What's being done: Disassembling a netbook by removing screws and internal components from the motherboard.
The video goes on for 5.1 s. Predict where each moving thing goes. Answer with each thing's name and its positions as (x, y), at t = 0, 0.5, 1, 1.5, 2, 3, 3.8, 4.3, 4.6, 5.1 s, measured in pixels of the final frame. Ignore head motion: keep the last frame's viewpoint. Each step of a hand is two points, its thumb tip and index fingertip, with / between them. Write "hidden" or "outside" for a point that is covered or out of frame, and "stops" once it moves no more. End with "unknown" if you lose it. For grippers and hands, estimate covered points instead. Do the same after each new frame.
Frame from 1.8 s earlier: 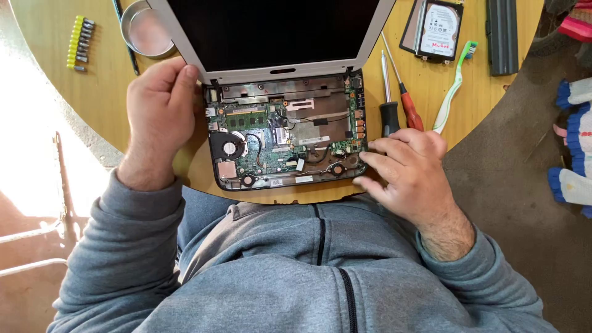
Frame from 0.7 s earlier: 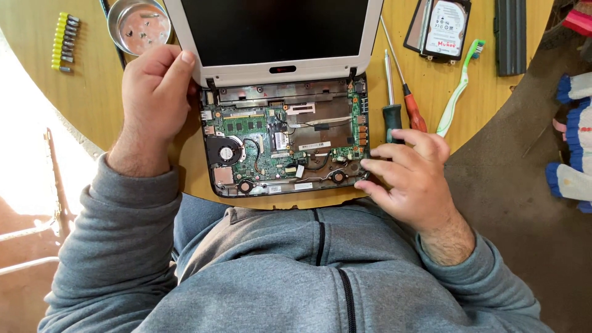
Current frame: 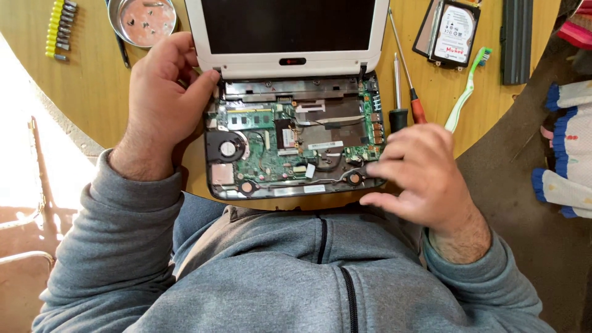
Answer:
open white netbook: (292, 79) (302, 95) (305, 99) (303, 100) (305, 81) stops
dark green-handled screwdriver: (398, 112) (398, 112) (398, 112) (398, 112) (398, 112) (396, 99) (528, 46) outside outside outside
long black netbook battery: (517, 33) (517, 33) (517, 33) (517, 33) (517, 33) (517, 33) (517, 33) (517, 33) (517, 33) (514, 16)
left hand: (208, 75)/(206, 46) (220, 86)/(213, 76) (222, 93)/(218, 80) (212, 81)/(188, 42) (223, 124)/(207, 110) (231, 120)/(222, 117) stops
right hand: (359, 207)/(371, 167) (347, 208)/(358, 196) (356, 216)/(367, 200) (358, 206)/(367, 193) (394, 176)/(407, 167) (380, 154)/(387, 124) (510, 104)/(516, 107) (578, 22)/outside (545, 23)/(559, 11) (512, 30)/(530, 22)

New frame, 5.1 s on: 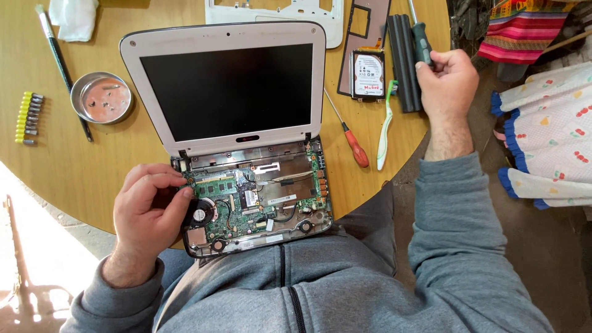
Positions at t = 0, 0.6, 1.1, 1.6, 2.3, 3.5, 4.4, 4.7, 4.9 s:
dark green-handled screwdriver: (419, 31) (408, 46) stops
orange-handled screwdriver: (348, 131) (348, 131) (346, 130) (406, 121) (333, 188) (360, 210) (352, 215) (336, 223) (327, 230)
long black netbook battery: (404, 63) (393, 89) stops
right hand: (420, 64)/(431, 57) (429, 61)/(439, 56) (352, 161)/(353, 133) (426, 130)/(437, 122) (364, 198)/(389, 176) (399, 219)/(426, 203) (384, 230)/(410, 211) (357, 246)/(368, 240) (371, 285)/(379, 264)

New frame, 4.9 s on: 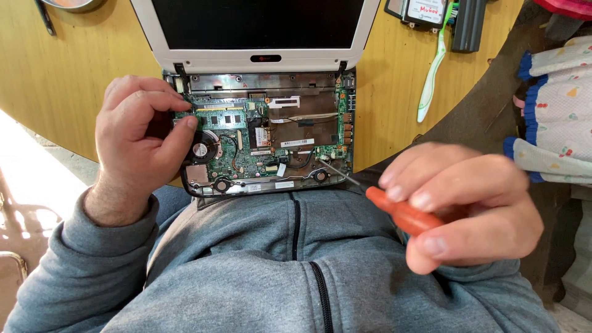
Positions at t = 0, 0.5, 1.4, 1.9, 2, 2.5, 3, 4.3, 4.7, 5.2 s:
orange-handled screwdriver: (374, 194) (372, 191) hidden hidden hidden hidden (385, 191) (388, 183) (399, 187) (467, 203)
left hand: (190, 112)/(182, 108) (256, 141)/(253, 124) (366, 178)/(353, 186) (364, 184)/(363, 176) (358, 174)/(367, 182) (357, 173)/(364, 179) (364, 182)/(360, 173) (320, 171)/(310, 161) (315, 160)/(311, 159) (319, 164)/(314, 152)
right hand: (420, 267)/(434, 244) (421, 264)/(422, 233) (440, 228)/(397, 218) (427, 215)/(397, 197) (445, 227)/(400, 213) (415, 222)/(394, 195) (374, 209)/(398, 158) (382, 195)/(392, 167) (390, 197)/(401, 172) (464, 222)/(484, 192)

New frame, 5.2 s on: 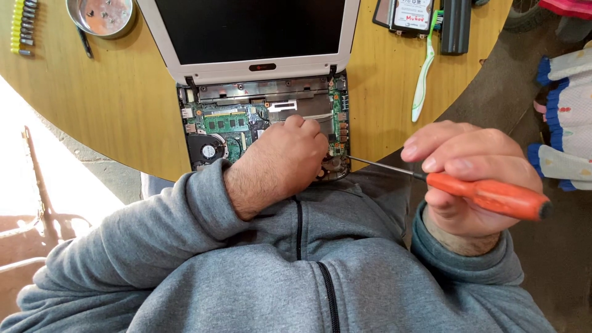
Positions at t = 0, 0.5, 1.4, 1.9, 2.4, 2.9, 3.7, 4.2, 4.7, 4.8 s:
orange-handled screwdriver: (435, 179) (435, 178) (456, 191) (445, 190) (442, 191) (439, 189) (399, 190) (338, 179) stops
right hand: (433, 197)/(451, 169) (431, 197)/(447, 170) (441, 200)/(447, 183) (432, 195)/(434, 180) (432, 197)/(429, 181) (429, 196)/(426, 180) (383, 196)/(377, 174) (336, 181)/(330, 165) stops

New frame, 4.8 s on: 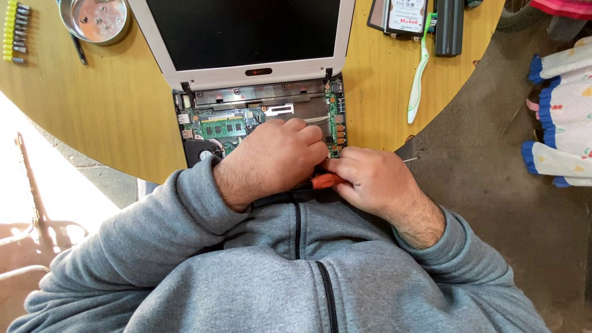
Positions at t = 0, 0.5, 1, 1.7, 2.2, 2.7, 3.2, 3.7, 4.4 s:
orange-handled screwdriver: (334, 180) (335, 180) (369, 173) (428, 193) (419, 194) (357, 178) (343, 170) (347, 166) (336, 175)
left hand: (316, 157)/(312, 155) (317, 159)/(312, 155) (310, 158)/(306, 151) (311, 162)/(303, 162) (320, 168)/(316, 163) (319, 169)/(317, 163) (322, 162)/(314, 160) (321, 165)/(311, 161) (321, 160)/(314, 160)
right hand: (333, 185)/(327, 167) (335, 184)/(328, 167) (351, 185)/(342, 166) (443, 214)/(414, 184) (425, 214)/(402, 189) (335, 179)/(335, 170) (324, 171)/(328, 163) (330, 167)/(332, 164) (327, 167)/(330, 165)

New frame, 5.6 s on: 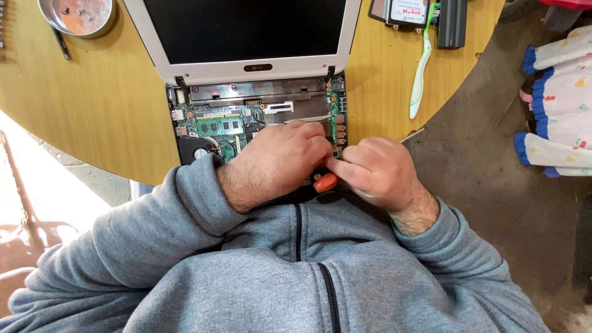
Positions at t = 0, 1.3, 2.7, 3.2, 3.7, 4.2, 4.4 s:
orange-handled screwdriver: (332, 179) (349, 163) (351, 178) (346, 178) (344, 182) (355, 175) (390, 138)
left hand: (323, 154)/(318, 156) (325, 163)/(316, 161) stops
right hand: (332, 167)/(331, 163) (338, 165)/(344, 165) (329, 165)/(333, 165) (327, 165)/(333, 165) (325, 166)/(330, 166) (334, 171)/(339, 167) (377, 141)/(376, 131)

